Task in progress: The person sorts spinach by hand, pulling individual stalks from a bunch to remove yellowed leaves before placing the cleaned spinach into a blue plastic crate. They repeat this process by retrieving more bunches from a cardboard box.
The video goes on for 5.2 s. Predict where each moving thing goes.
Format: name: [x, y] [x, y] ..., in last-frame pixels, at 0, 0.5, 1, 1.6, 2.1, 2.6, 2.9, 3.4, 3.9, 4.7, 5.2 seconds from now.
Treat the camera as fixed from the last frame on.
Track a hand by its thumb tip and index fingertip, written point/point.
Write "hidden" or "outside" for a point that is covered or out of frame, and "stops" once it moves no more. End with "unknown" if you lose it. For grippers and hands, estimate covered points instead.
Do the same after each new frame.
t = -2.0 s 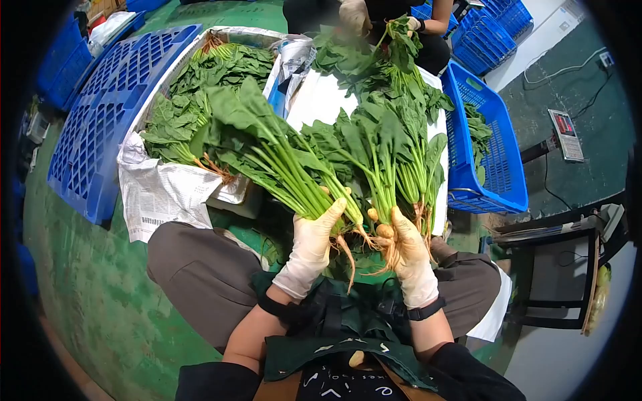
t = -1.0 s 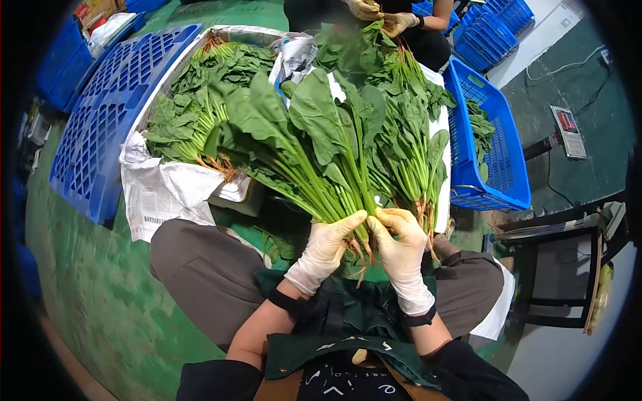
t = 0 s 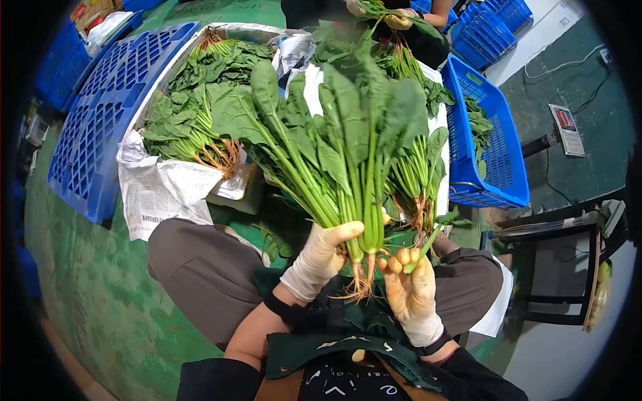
bunch of spinach: [331, 165] [323, 157] [315, 155] [336, 151] [392, 161] [407, 139] [383, 137] [416, 119] [575, 179] [480, 164] [475, 165]
left hand: [360, 225]/[371, 203] [357, 225]/[359, 199] [351, 220]/[355, 196] [375, 233]/[366, 200] [377, 243]/[355, 187] [414, 249]/[368, 171] unknown
right hand: [426, 265]/[409, 257] [376, 212]/[387, 191] [393, 249]/[397, 232] [373, 209]/[374, 193] [365, 229]/[362, 197] [391, 202]/[379, 188] [370, 201]/[361, 183] [427, 191]/[403, 179] [565, 200]/[553, 193] [498, 185]/[511, 175] [539, 156]/[538, 151]

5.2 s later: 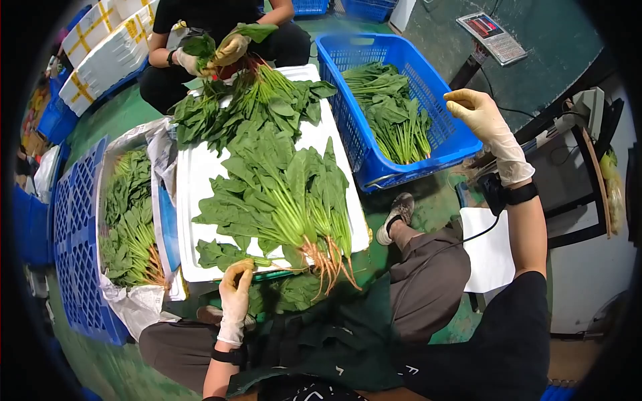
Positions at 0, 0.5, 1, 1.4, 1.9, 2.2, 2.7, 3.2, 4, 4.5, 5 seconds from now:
single spinach plant: hidden hidden [399, 118] [404, 120] [397, 98] [419, 117] [417, 179] [363, 120] [403, 125] [406, 132] hidden
left hand: [249, 273]/[251, 269] [239, 264]/[246, 269] [237, 257]/[244, 268] [240, 261]/[247, 267] [255, 272]/[259, 275] [354, 237]/[372, 247] [426, 196]/[433, 204] [384, 206]/[375, 182] [339, 254]/[340, 244] [326, 242]/[337, 242] [302, 303]/[310, 281]
right hand: [449, 105]/[447, 97] [421, 112]/[423, 111] [415, 117]/[421, 121] [442, 100]/[443, 106] [467, 75]/[458, 78] [493, 102]/[484, 98] [460, 301]/[467, 289] [418, 317]/[411, 285] [413, 127]/[421, 128] [411, 127]/[409, 126] [453, 127]/[448, 120]

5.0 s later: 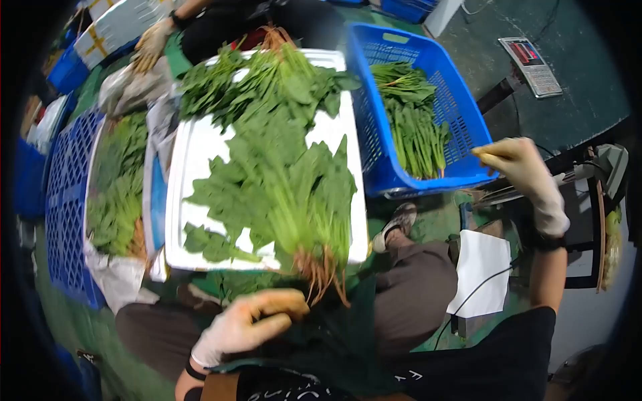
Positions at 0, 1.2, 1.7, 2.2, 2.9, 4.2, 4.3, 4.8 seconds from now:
bunch of spinach: [216, 246] [215, 244] [211, 245] [152, 246] [185, 244] [188, 244] [197, 242] [173, 244]
left hand: [289, 322]/[301, 299] [214, 291]/[225, 286] [222, 299]/[233, 281] [165, 264]/[171, 256] [220, 277]/[237, 268] [214, 280]/[231, 265] [216, 275]/[231, 262] [196, 265]/[210, 257]
right hand: [486, 159]/[482, 150] [251, 267]/[256, 252] [228, 304]/[234, 292] [236, 303]/[250, 300] [303, 228]/[313, 213] [232, 298]/[243, 291] [237, 304]/[257, 296] [260, 258]/[275, 246]

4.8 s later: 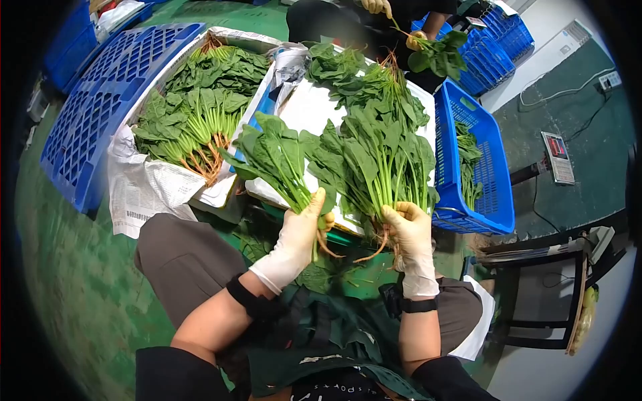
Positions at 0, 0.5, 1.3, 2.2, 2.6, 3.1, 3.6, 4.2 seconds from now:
bunch of spinach: [283, 168] [251, 137] [315, 151] [323, 169] [295, 148] [332, 158] [300, 177] [305, 161]
left hand: [324, 192]/[323, 195] [293, 176]/[289, 160] [330, 200]/[345, 191] [340, 209]/[347, 207] [321, 192]/[331, 181] [356, 236]/[354, 211] [321, 194]/[331, 181] [334, 207]/[336, 205]
right hand: [384, 209]/[391, 207] [404, 209]/[399, 206] [368, 240]/[372, 240] [353, 232]/[352, 230] [380, 253]/[378, 259] [354, 219]/[357, 213] [395, 235]/[391, 231] [406, 222]/[415, 226]

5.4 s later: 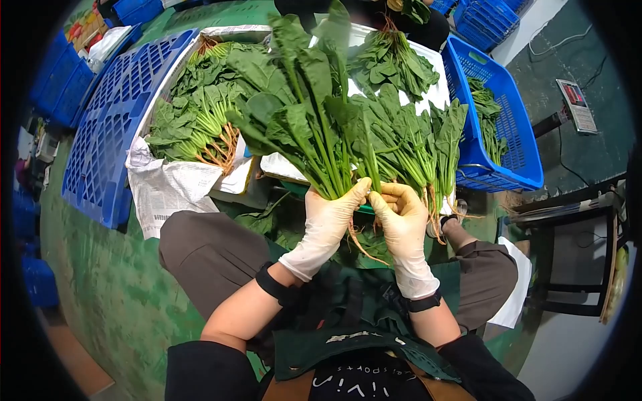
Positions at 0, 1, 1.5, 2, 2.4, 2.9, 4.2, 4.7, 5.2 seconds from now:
bunch of spinach: [311, 130] [326, 142] [320, 138] [343, 134] [339, 145] [282, 138] [330, 142] [332, 126] [337, 138]
left hand: [368, 182]/[356, 176] [363, 185]/[359, 176] [342, 173]/[356, 162] [379, 196]/[381, 181] [369, 195]/[364, 177] [320, 157]/[319, 143] [355, 179]/[360, 177] [371, 195]/[363, 178] [366, 192]/[366, 184]
right hand: [371, 195]/[379, 187] [365, 199]/[369, 191] [450, 172]/[461, 172] [387, 199]/[393, 191] [380, 187]/[379, 185] [400, 210]/[402, 206] [398, 199]/[388, 199] [375, 185]/[384, 179] [401, 192]/[389, 188]

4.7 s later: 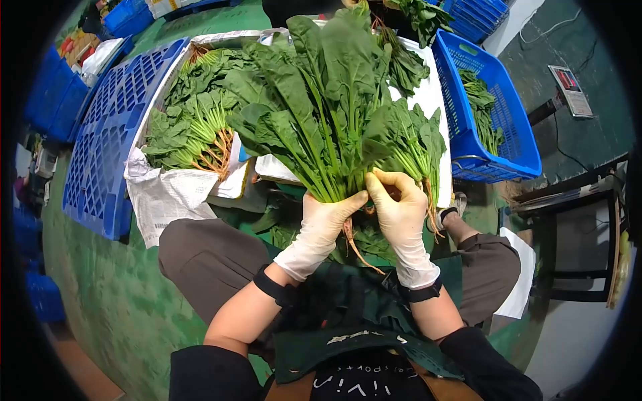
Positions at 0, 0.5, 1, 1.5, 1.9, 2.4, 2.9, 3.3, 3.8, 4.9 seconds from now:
bunch of spinach: [321, 125] [327, 137] [326, 128] [326, 129] [287, 161] [317, 141] [301, 144] [319, 137] [294, 139] [324, 151]
left hand: [364, 192]/[355, 175] [358, 189]/[358, 181] [367, 195]/[360, 180] [354, 182]/[353, 175] [326, 171]/[335, 173] [358, 190]/[355, 181] [339, 181]/[351, 173] [356, 188]/[360, 177] [320, 171]/[336, 157] [354, 191]/[353, 180]
right hand: [368, 181]/[377, 175] [395, 187]/[383, 184] [372, 172]/[377, 158] [355, 199]/[370, 174] [398, 175]/[375, 178] [366, 203]/[370, 195] [372, 218]/[366, 228] [369, 200]/[375, 194] [409, 179]/[421, 174] [366, 202]/[372, 191]

